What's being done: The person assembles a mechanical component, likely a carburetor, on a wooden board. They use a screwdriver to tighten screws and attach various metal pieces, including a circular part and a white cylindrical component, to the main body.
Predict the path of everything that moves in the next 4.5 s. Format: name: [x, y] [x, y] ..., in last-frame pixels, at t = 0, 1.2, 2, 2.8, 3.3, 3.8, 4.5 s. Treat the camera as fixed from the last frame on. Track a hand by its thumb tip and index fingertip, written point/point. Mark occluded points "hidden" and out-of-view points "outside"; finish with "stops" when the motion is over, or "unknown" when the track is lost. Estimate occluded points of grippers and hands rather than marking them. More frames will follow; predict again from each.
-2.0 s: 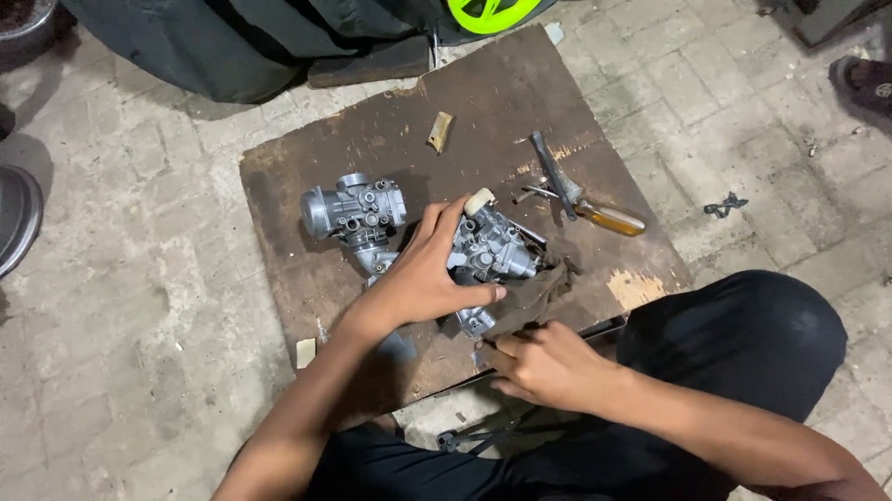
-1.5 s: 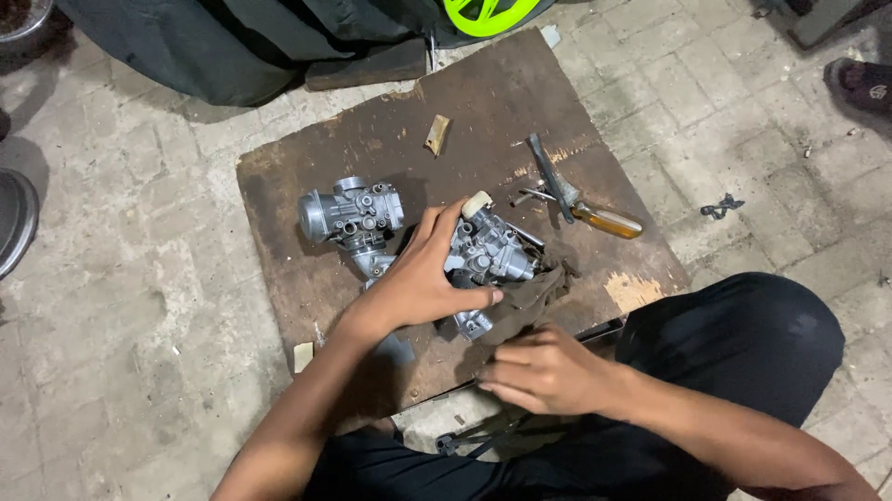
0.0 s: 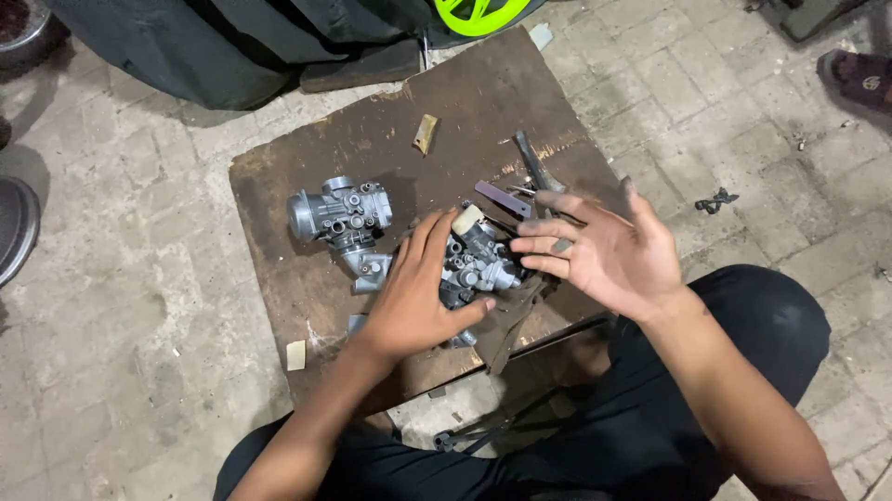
silver carburetor with white cylindrical part: [474, 267] [464, 256] [465, 254] [463, 264] [458, 265] [454, 265] [461, 277]
small gray sandpaper scrap: [562, 246] [547, 221] [544, 194] [506, 213] [491, 241] [492, 246] [488, 248]
left hand: [486, 301]/[452, 211] [474, 289]/[443, 208] [469, 285]/[454, 209] [458, 303]/[448, 215] [449, 303]/[444, 209] [449, 305]/[440, 212] [439, 294]/[419, 200]
right hand: [638, 180]/[539, 192] [562, 213]/[512, 211] [547, 192]/[520, 174] [515, 221]/[508, 215] [499, 247]/[494, 243] stops

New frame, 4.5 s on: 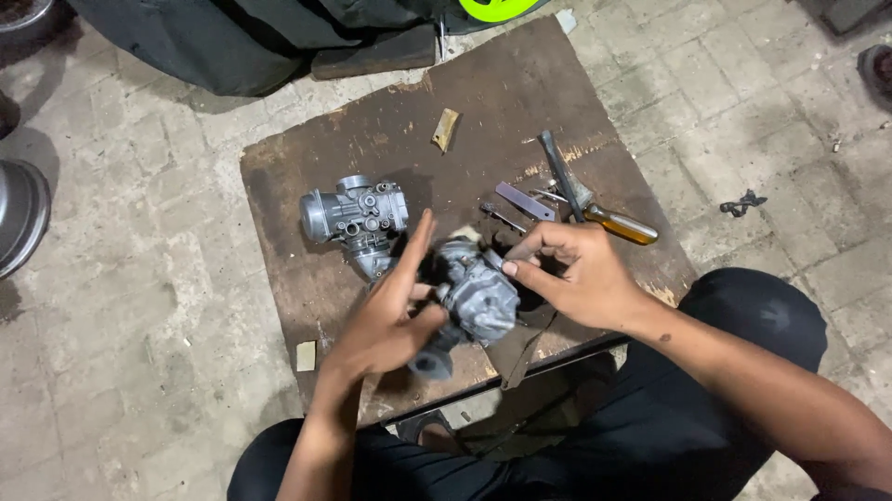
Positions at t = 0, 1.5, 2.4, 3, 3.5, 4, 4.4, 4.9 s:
silver carburetor with white cylindrical part: [474, 295] [497, 305] [503, 309] [506, 306] stops
small gray sandpaper scrap: [503, 263] [534, 278] [534, 275] [534, 271] [532, 271] [527, 282] [530, 278] [530, 273]
left hand: [451, 314]/[430, 210] [512, 338]/[513, 249] [525, 348]/[520, 252] [515, 343]/[526, 255] [515, 340]/[523, 246] [516, 357]/[520, 230] [506, 360]/[523, 231] [525, 371]/[505, 226]
right hand: [514, 268]/[510, 263] [552, 282]/[533, 272] [540, 278]/[536, 274] [542, 278]/[537, 276] [539, 278]/[535, 269] [534, 287]/[530, 260] [535, 277]/[529, 262] [538, 277]/[546, 265]

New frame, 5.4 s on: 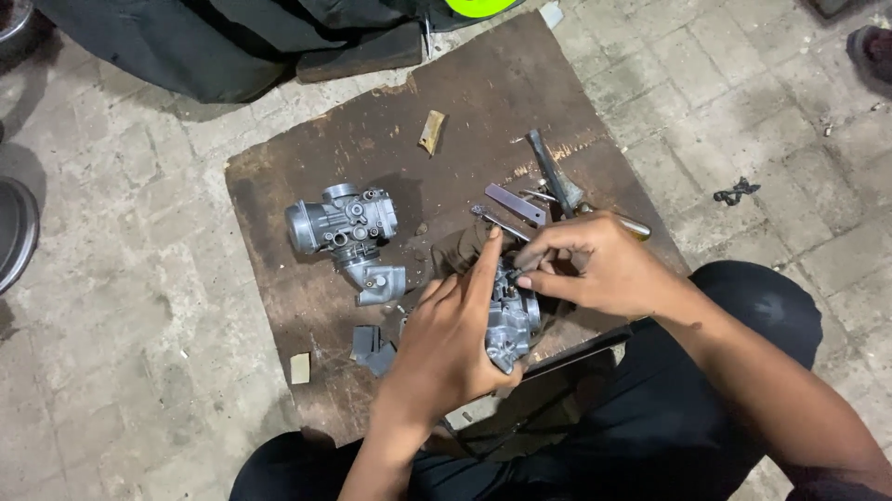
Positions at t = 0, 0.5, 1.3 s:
left hand: [514, 362]/[488, 231] [511, 359]/[497, 231] [526, 378]/[519, 254]

